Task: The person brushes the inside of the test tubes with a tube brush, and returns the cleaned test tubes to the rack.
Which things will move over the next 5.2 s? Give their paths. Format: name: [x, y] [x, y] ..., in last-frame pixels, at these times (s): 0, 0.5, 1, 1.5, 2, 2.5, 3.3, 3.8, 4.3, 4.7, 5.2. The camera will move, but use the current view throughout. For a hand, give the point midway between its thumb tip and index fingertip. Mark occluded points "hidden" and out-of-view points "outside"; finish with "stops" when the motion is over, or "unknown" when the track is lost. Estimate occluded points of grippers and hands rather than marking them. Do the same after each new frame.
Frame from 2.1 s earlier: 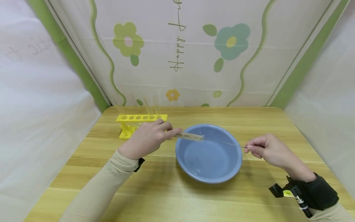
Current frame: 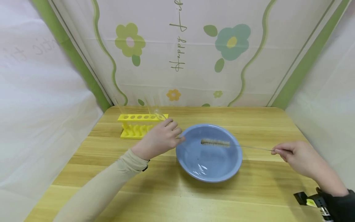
wire tube brush: [239, 146] [238, 146] [237, 147] [236, 148] [235, 148] [232, 149] [219, 150] [219, 151] [218, 151] [216, 150] [219, 152]
glass test tube: [171, 128] [169, 128] [124, 100] [124, 101] [128, 105] [132, 110] [135, 112] stops
glass test tube: [151, 111] [151, 111] [151, 111] [151, 111] [151, 111] [151, 111] [151, 111] [151, 111] [151, 111] [150, 112] [145, 105]
left hand: [179, 137] [178, 132] [132, 97] [127, 95] [131, 97] [135, 104] [132, 107] [140, 102] [150, 104] [152, 106] [146, 97]
right hand: [277, 152] [276, 152] [276, 155] [274, 158] [273, 157] [270, 157] [249, 153] [249, 152] [249, 151] [254, 151] [251, 159]

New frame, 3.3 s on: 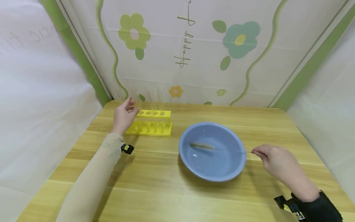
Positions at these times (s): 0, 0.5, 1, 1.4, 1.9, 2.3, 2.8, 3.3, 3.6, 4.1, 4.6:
wire tube brush: [224, 150] [224, 151] [224, 151] [222, 150] [224, 152] [226, 151] [232, 145] [237, 146] [237, 148] [237, 149] [239, 147]
glass test tube: [154, 109] [154, 109] [154, 109] [153, 108] [149, 101] [142, 93] [158, 115] [162, 127] [163, 127] [167, 126] [169, 128]
left hand: [134, 102] [144, 97] [154, 100] [156, 102] [150, 93] [145, 85] [171, 118] [171, 129] [171, 127] [175, 127] [176, 128]
right hand: [255, 154] [255, 153] [256, 152] [261, 152] [257, 160] [259, 160] [269, 157] [275, 159] [276, 161] [277, 162] [280, 159]

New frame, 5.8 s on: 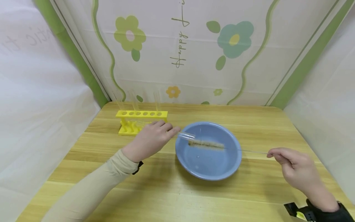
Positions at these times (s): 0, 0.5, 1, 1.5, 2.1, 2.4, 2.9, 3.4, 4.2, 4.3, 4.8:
wire tube brush: [231, 149] [235, 146] [228, 146] [220, 146] [215, 147] [212, 147] [207, 146] [200, 143] [195, 142] [195, 141] [192, 142]
glass test tube: [165, 129] [165, 129] [169, 131] [170, 132] [171, 134] [173, 135] [178, 137] [184, 139] [189, 140] stops
left hand: [173, 131] [172, 129] [176, 132] [177, 132] [181, 135] [182, 136] [187, 138] [193, 140] [197, 142] stops
right hand: [274, 157] [277, 153] [271, 156] [262, 156] [265, 154] [264, 154] [256, 151] [247, 150] [233, 148] [233, 148] [229, 155]

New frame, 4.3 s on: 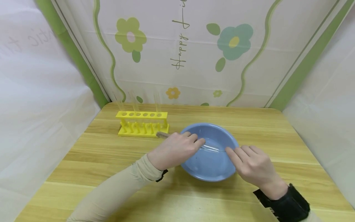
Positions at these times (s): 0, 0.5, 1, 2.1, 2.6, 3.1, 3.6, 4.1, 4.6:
wire tube brush: [194, 143] [191, 144] [191, 144] [195, 144] [198, 144] [202, 144] [206, 146] [208, 146] [211, 146]
glass test tube: [188, 142] [186, 142] [186, 142] [186, 140] [185, 139] [183, 138] [180, 138] [177, 137] [174, 137]
left hand: [196, 144] [196, 143] [196, 142] [197, 141] [195, 141] [193, 140] [190, 140] [187, 140] [185, 140]
right hand: [232, 150] [228, 157] [224, 160] [230, 162] [234, 162] [238, 162] [241, 161] [243, 160] [244, 161]

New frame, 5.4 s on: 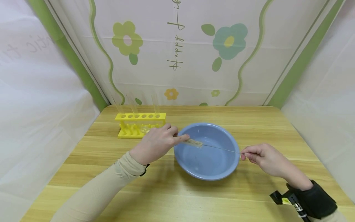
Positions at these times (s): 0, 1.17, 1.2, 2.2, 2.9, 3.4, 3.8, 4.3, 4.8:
wire tube brush: [211, 146] [214, 148] [214, 148] [214, 149] [210, 147] [208, 145] [207, 143] [193, 147] [184, 143]
glass test tube: [170, 137] [170, 140] [170, 140] [170, 140] [168, 137] [166, 136] [166, 134] [181, 143] [179, 142]
left hand: [182, 139] [181, 142] [181, 142] [182, 140] [180, 139] [179, 136] [179, 135] [190, 144] [189, 142]
right hand: [245, 158] [246, 155] [246, 154] [251, 158] [247, 155] [247, 152] [247, 152] [236, 153] [225, 149]

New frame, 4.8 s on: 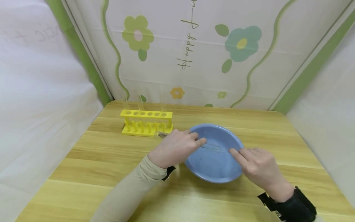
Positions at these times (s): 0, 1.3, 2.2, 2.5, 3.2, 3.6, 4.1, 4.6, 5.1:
wire tube brush: [195, 144] [193, 138] [202, 138] [207, 139] [214, 142] [217, 142] [219, 142] [221, 144] [224, 146]
glass test tube: [189, 142] [188, 136] [187, 134] [184, 133] [179, 132] [177, 131] [177, 131] [178, 132] [180, 134]
left hand: [200, 143] [197, 139] [196, 139] [193, 137] [190, 136] stops
right hand: [238, 151] [234, 151] [239, 154] [242, 155] [249, 156] [252, 157] [256, 157] [259, 159] [262, 162]

